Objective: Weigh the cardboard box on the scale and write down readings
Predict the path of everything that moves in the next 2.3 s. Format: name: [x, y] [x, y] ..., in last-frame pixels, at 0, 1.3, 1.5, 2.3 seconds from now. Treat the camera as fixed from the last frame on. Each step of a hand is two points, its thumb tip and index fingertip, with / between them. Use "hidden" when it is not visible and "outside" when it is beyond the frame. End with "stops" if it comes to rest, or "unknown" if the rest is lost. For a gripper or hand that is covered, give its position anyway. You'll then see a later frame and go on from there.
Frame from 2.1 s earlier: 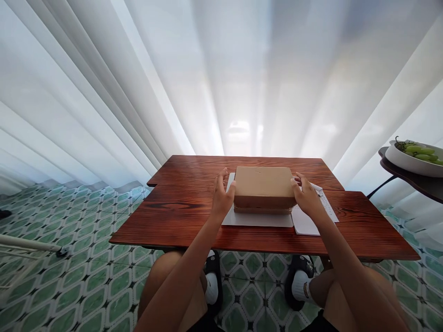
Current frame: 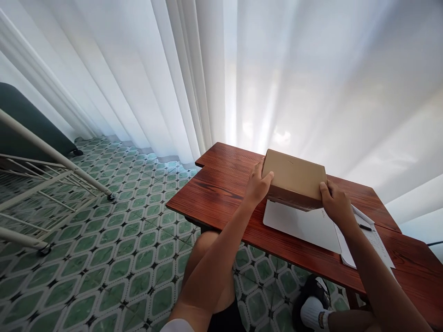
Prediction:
brown cardboard box: [295, 179] [239, 174] [240, 175] [236, 180]
left hand: [271, 172]/[266, 158] [221, 169]/[213, 156] [220, 170]/[213, 157] [213, 176]/[208, 165]
right hand: [322, 183]/[317, 188] [262, 175]/[262, 183] [262, 175]/[262, 183] [258, 176]/[258, 181]

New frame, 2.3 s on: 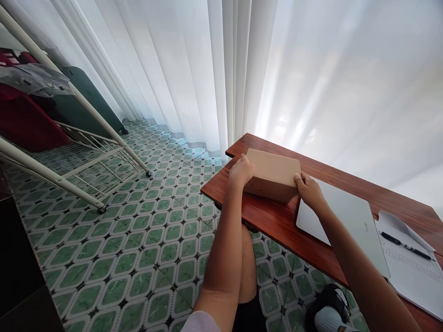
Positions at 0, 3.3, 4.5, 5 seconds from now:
black pen: hidden [441, 253] [408, 251] outside
left hand: [248, 167]/[242, 155] [363, 233]/[388, 239] [369, 277]/[390, 286] [370, 278]/[390, 285]
right hand: [296, 173]/[292, 179] outside [421, 251]/[414, 246] [426, 254]/[431, 269]

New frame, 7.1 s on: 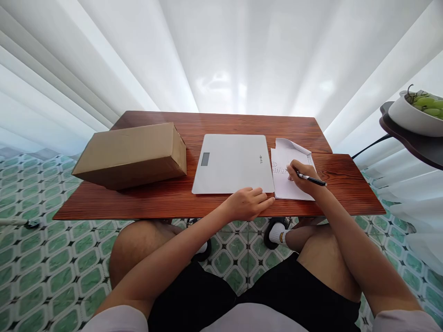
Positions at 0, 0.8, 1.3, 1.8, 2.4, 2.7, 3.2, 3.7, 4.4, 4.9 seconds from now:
brown cardboard box: [132, 156] [132, 156] [132, 156] [132, 156] [132, 156] [134, 156] [135, 157] [123, 147] [154, 125] [207, 123]
black pen: [309, 178] [286, 173] [277, 173] stops
left hand: [263, 204]/[272, 199] [265, 205]/[268, 202] [254, 201]/[255, 200] [157, 155]/[169, 135] [69, 154]/[38, 126] [93, 155]/[84, 147] [97, 157]/[96, 155] [70, 149]/[73, 143] [101, 138]/[98, 118] [177, 147]/[148, 113]
right hand: [287, 168]/[292, 174] [292, 163]/[283, 158] [290, 159]/[282, 151] [229, 149]/[223, 140] [165, 143]/[180, 130] [159, 147]/[176, 139] [161, 149]/[168, 145] [160, 141]/[168, 136] [207, 126]/[208, 117] [247, 138]/[252, 120]

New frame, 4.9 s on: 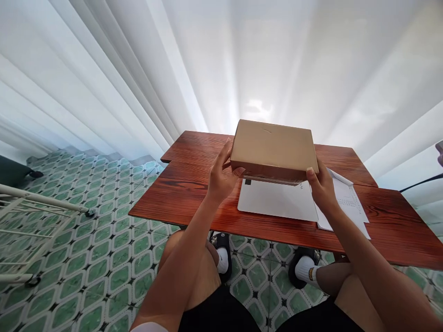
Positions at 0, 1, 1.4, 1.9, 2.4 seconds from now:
brown cardboard box: [274, 151] [294, 170] [293, 172] stops
left hand: [246, 168]/[230, 141] [268, 181]/[258, 162] [267, 182]/[258, 164] [268, 183]/[258, 165] [267, 186]/[258, 168]
right hand: [308, 167]/[308, 150] [325, 180]/[324, 167] [325, 180]/[324, 167] [325, 182]/[325, 168] [324, 184]/[324, 170]

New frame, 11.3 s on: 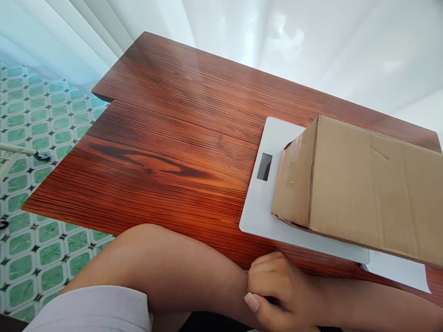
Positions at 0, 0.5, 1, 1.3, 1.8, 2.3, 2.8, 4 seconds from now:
brown cardboard box: [363, 186] [363, 186] [363, 186] [363, 186] [363, 186] [363, 191] [371, 196] [229, 142]
right hand: [247, 314]/[266, 303] [243, 318]/[264, 311] outside unknown

